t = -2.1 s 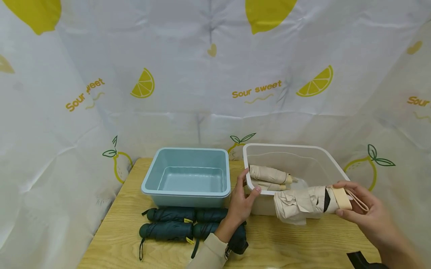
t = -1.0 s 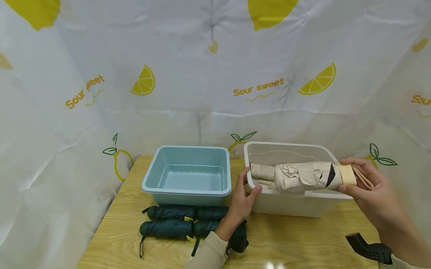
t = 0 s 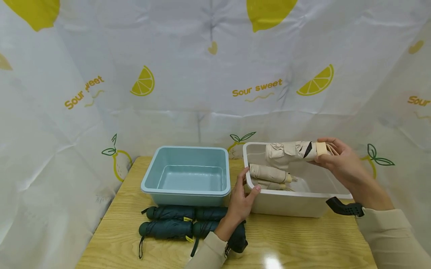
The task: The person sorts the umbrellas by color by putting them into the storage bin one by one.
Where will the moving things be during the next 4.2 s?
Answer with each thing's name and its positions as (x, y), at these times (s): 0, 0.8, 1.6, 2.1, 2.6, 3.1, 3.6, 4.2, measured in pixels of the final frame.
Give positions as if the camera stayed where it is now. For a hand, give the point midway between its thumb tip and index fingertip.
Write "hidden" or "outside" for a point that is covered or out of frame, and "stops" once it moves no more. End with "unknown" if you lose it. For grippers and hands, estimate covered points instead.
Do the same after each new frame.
beige folded umbrella: (296, 152) (274, 150) (268, 156) (267, 160) (268, 163) (268, 165) (271, 168) (271, 168)
right hand: (322, 150) (293, 146) (285, 151) (285, 157) (289, 163) (289, 164) (293, 163) (294, 158)

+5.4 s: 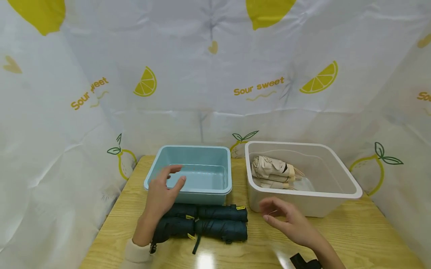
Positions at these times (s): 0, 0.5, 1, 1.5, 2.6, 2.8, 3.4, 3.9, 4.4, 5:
dark green folded umbrella: (220, 229) (220, 229) (220, 229) (220, 228) (220, 231) (220, 230) (220, 226) (220, 226) (220, 226) (221, 216)
left hand: (189, 173) (163, 172) (161, 174) stops
right hand: (267, 212) (250, 222) (244, 227) (242, 232) (239, 235) (240, 232) (242, 226) (242, 226) (244, 225) (247, 219)

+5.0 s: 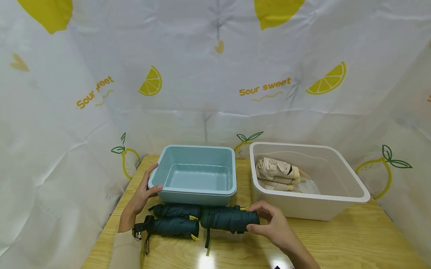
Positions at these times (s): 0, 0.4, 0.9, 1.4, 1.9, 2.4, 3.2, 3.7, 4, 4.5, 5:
dark green folded umbrella: (230, 220) (229, 215) (224, 209) (219, 192) (213, 173) (206, 162) (200, 153) (196, 153) (194, 155) (194, 161) (196, 165)
right hand: (252, 221) (253, 215) (250, 205) (245, 191) (239, 172) (230, 159) (220, 148) (213, 149) (209, 151) (206, 154) (205, 159)

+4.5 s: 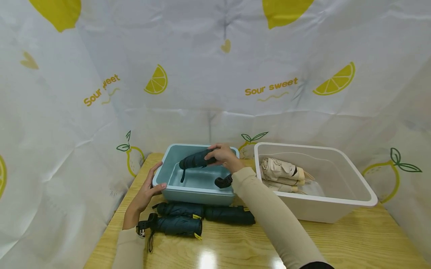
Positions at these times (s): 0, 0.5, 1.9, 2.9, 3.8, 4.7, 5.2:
dark green folded umbrella: (198, 160) (200, 164) (198, 175) stops
right hand: (211, 154) (210, 158) (216, 164) (231, 174) (247, 218) stops

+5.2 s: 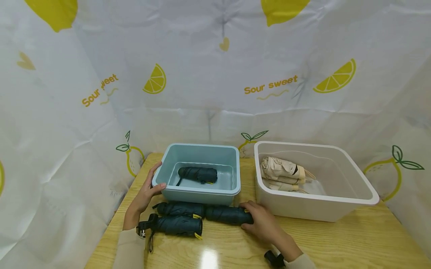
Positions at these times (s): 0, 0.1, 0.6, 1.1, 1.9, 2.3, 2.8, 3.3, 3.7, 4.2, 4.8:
dark green folded umbrella: (229, 214) (230, 215) (231, 216) (230, 217) (229, 217) (227, 216) (224, 212) (223, 204) (221, 191) (214, 176) (205, 163)
right hand: (245, 217) (245, 217) (245, 216) (246, 215) (248, 216) (248, 215) (247, 212) (246, 203) (245, 190) (237, 174) (225, 161)

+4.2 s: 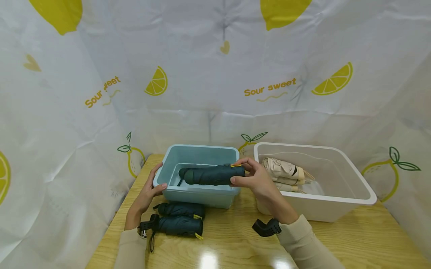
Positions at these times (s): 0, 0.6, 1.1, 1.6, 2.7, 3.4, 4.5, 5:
dark green folded umbrella: (215, 176) (206, 163) (200, 162) (195, 165) (190, 169) (191, 174) (193, 184) (193, 184)
right hand: (238, 174) (226, 162) (216, 159) (207, 160) (200, 163) (204, 168) (214, 177) (207, 160)

